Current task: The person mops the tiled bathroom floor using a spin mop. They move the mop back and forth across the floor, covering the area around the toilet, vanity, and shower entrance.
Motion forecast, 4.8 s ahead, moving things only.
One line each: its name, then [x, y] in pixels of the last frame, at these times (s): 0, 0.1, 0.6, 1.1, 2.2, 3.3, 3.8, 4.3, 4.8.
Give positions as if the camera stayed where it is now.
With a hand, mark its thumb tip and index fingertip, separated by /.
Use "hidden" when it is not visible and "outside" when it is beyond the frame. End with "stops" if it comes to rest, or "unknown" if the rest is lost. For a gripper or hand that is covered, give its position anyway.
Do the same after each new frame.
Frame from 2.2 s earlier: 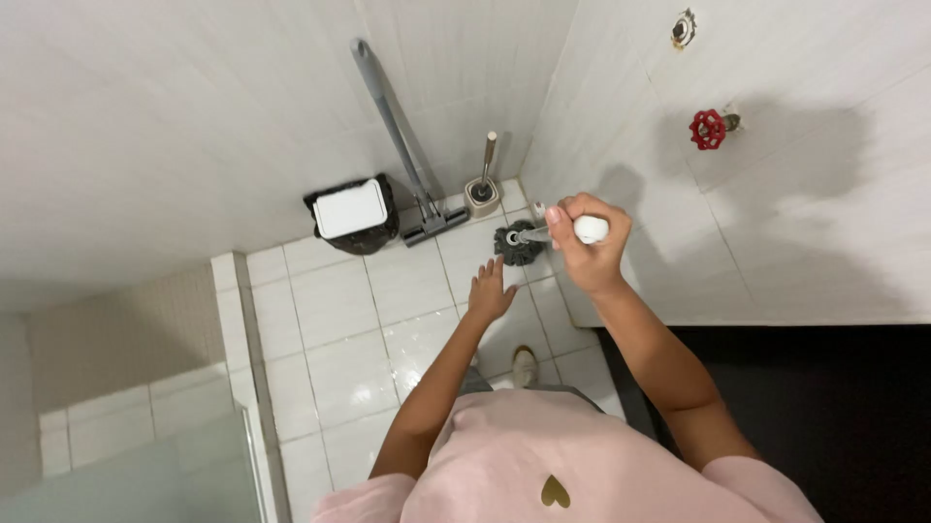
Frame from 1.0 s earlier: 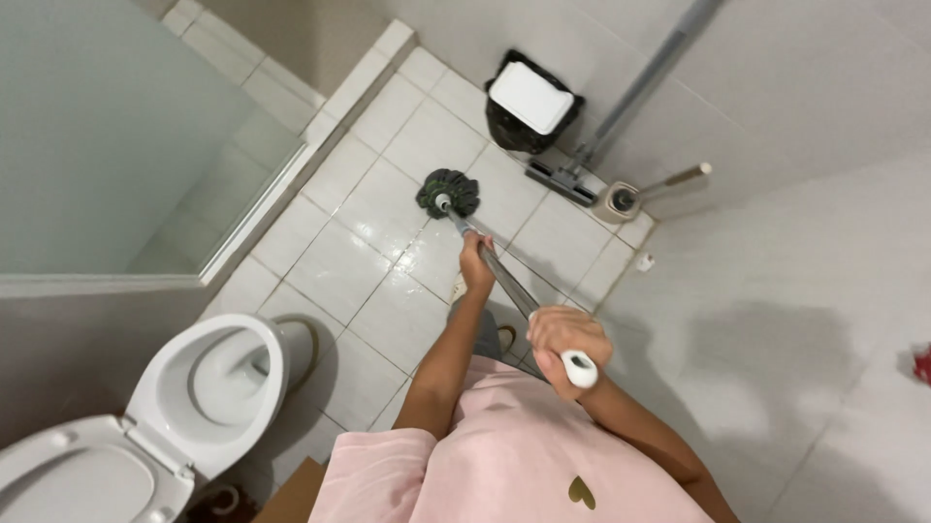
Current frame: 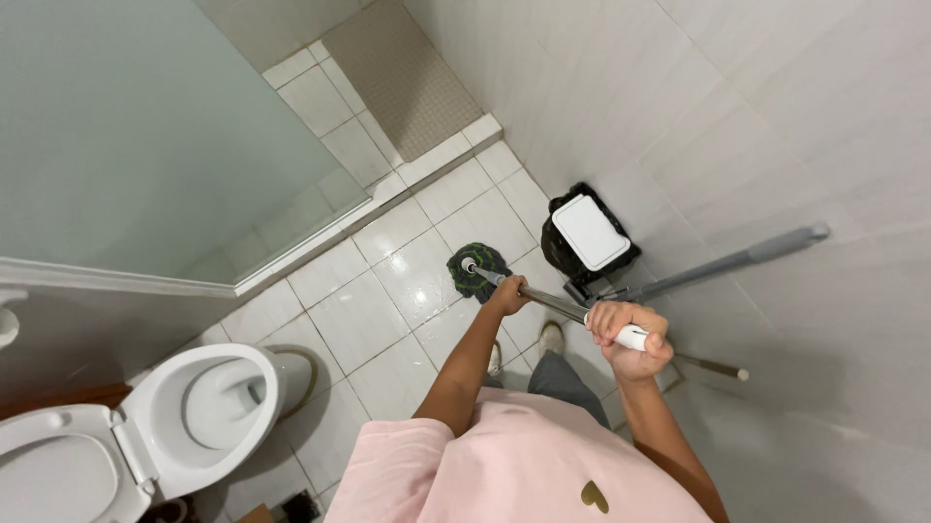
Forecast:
spin mop with metal pole and gray-green head: [532, 293] [538, 286] [523, 262] [453, 270] [356, 156] [411, 207] [401, 282] [379, 348] [406, 303]
left hand: [535, 298]/[527, 289] [537, 291]/[528, 281] [512, 267]/[506, 265] [460, 276]/[437, 278] [368, 197]/[364, 193] [417, 188]/[395, 196] [398, 259]/[406, 262] [380, 299]/[377, 303] [412, 255]/[420, 261]
right hand: [658, 339]/[608, 341] [665, 315]/[617, 321] [663, 218]/[625, 245] [542, 186]/[521, 218] outside [425, 82]/[415, 98] [435, 196]/[429, 205] [391, 248]/[391, 263] [457, 182]/[449, 214]

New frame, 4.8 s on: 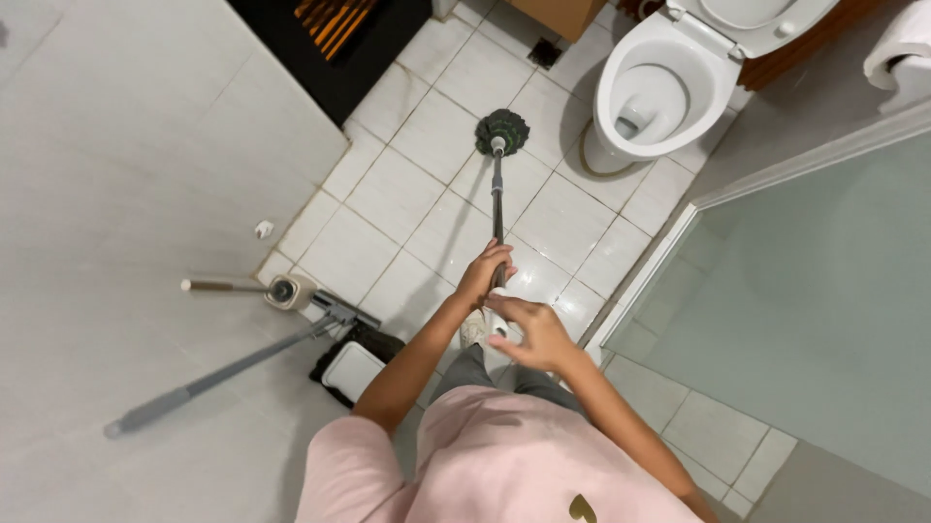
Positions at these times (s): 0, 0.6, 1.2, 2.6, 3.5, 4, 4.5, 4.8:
spin mop with metal pole and gray-green head: [498, 212] [505, 256] [488, 320] [479, 246] [540, 209] [547, 225] [514, 320] [502, 342]
left hand: [517, 269]/[508, 267] [548, 380]/[527, 362] [535, 460]/[518, 457] [442, 368]/[453, 375] [557, 304]/[543, 298] [582, 325]/[566, 318] [579, 467]/[551, 456] [577, 513]/[541, 494]
right hand: [486, 338]/[484, 306] [487, 286]/[495, 285] [475, 340]/[486, 347] [467, 292]/[466, 288] [527, 252]/[525, 237] [528, 234]/[536, 221] [506, 283]/[503, 282] [490, 296]/[488, 294]

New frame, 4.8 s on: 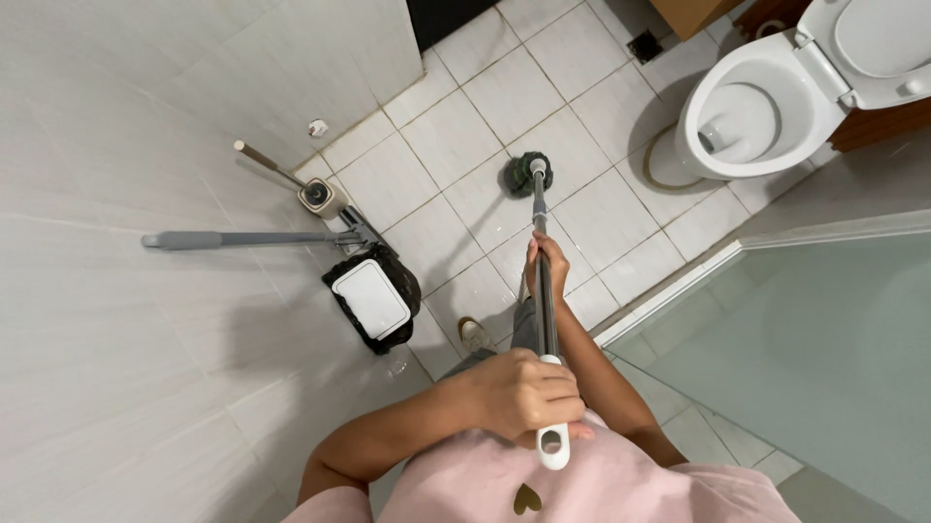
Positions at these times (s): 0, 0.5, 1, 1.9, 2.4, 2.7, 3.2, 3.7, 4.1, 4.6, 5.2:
spin mop with metal pole and gray-green head: [543, 276] [547, 254] [538, 194] [573, 106] [622, 70] [630, 57] [630, 41] [616, 76] [615, 105] [631, 119] [620, 93]
left hand: [593, 430]/[556, 409] [568, 365]/[555, 365] [564, 282]/[544, 284] [590, 166]/[573, 170] [640, 126]/[619, 128] [641, 113]/[622, 115] [633, 99]/[617, 97] [596, 186]/[597, 174] [583, 229]/[595, 226] [551, 152]/[547, 157] [583, 81]/[566, 104]
right hand: [532, 241]/[529, 240] [540, 234]/[540, 236] [513, 228]/[530, 211] [543, 137]/[549, 151] [587, 107]/[593, 116] [590, 93]/[597, 103] [590, 85]/[598, 86] [596, 117]/[611, 109] [591, 166]/[600, 168] [629, 203]/[635, 209] [627, 202]/[622, 210]

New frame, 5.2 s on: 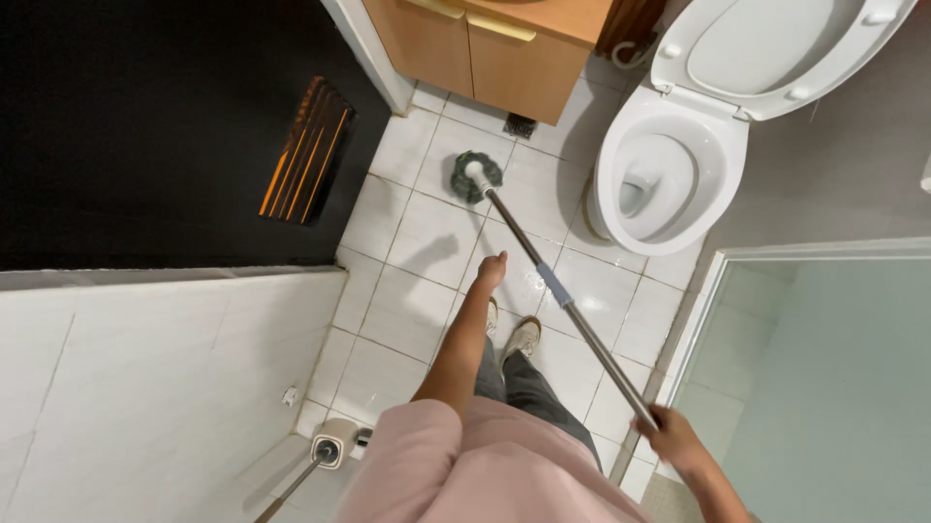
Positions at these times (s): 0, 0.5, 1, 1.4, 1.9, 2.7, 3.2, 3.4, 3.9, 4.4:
spin mop with metal pole and gray-green head: [556, 288] [517, 312] [497, 285] [493, 283] [535, 263] [537, 248] [528, 278] [515, 277] [518, 265] [511, 264]
left hand: [507, 247]/[503, 265] [437, 231]/[447, 245] [447, 230]/[471, 252] [409, 164]/[415, 180] [512, 199]/[510, 211] [518, 201]/[521, 209] [508, 227]/[506, 237] [494, 218]/[491, 233] [500, 212]/[500, 222] [493, 212]/[493, 217]
right hand: [634, 421]/[633, 425] [598, 411]/[616, 353] [543, 361]/[550, 333] [573, 392]/[579, 363] [535, 288]/[535, 289] [552, 268]/[557, 253] [521, 299]/[527, 303] [508, 300]/[520, 284] [517, 292]/[541, 292] [517, 290]/[535, 268]

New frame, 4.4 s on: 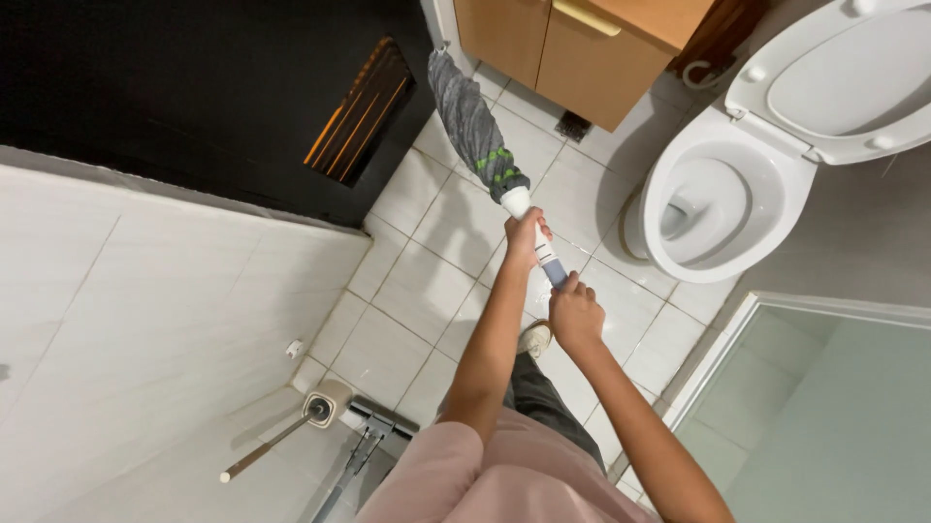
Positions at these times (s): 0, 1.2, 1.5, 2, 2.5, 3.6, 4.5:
spin mop with metal pole and gray-green head: [551, 266] [538, 271] [544, 276] [543, 259] [532, 271] [540, 256] [537, 266]
left hand: [544, 211]/[542, 216] [544, 225]/[540, 228] [554, 231]/[546, 235] [543, 218]/[540, 219] [534, 228]/[529, 224] [553, 216]/[546, 216] [541, 223]/[534, 223]
right hand: [553, 293]/[576, 275] [527, 294]/[533, 303] [535, 309]/[538, 316] [535, 286]/[553, 290] [520, 305]/[533, 308] [523, 283]/[532, 295] [533, 290]/[551, 278]

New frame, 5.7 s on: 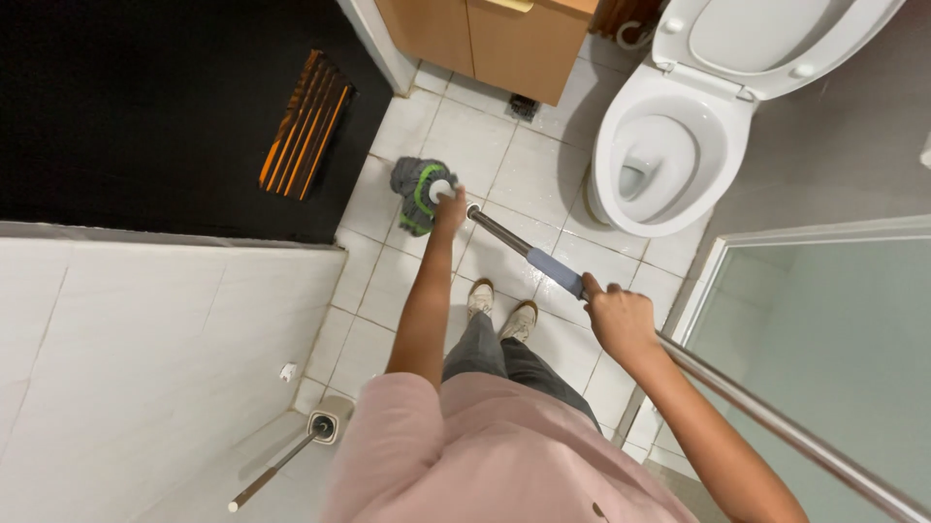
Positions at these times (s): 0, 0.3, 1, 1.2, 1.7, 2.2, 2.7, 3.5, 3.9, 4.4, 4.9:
spin mop with metal pole and gray-green head: [556, 270] [613, 291] [500, 280] [427, 351] [449, 339] [478, 482] [521, 489] [558, 487] [527, 376] [510, 285] [515, 479]
left hand: [460, 182]/[439, 193] [549, 279]/[543, 259] [481, 299]/[468, 286] [479, 314]/[463, 269] [441, 349]/[429, 320] [503, 313]/[491, 276] [519, 338]/[512, 342] [611, 486]/[591, 467] [556, 379]/[550, 376] [541, 299]/[533, 293] [563, 453]/[567, 450]
right hand: [590, 310]/[589, 279] [557, 275]/[553, 268] [505, 263]/[517, 261] [433, 287]/[454, 304] [460, 268]/[469, 286] [534, 500]/[570, 500] outside outside outside/[535, 516] [513, 415]/[505, 403] outside

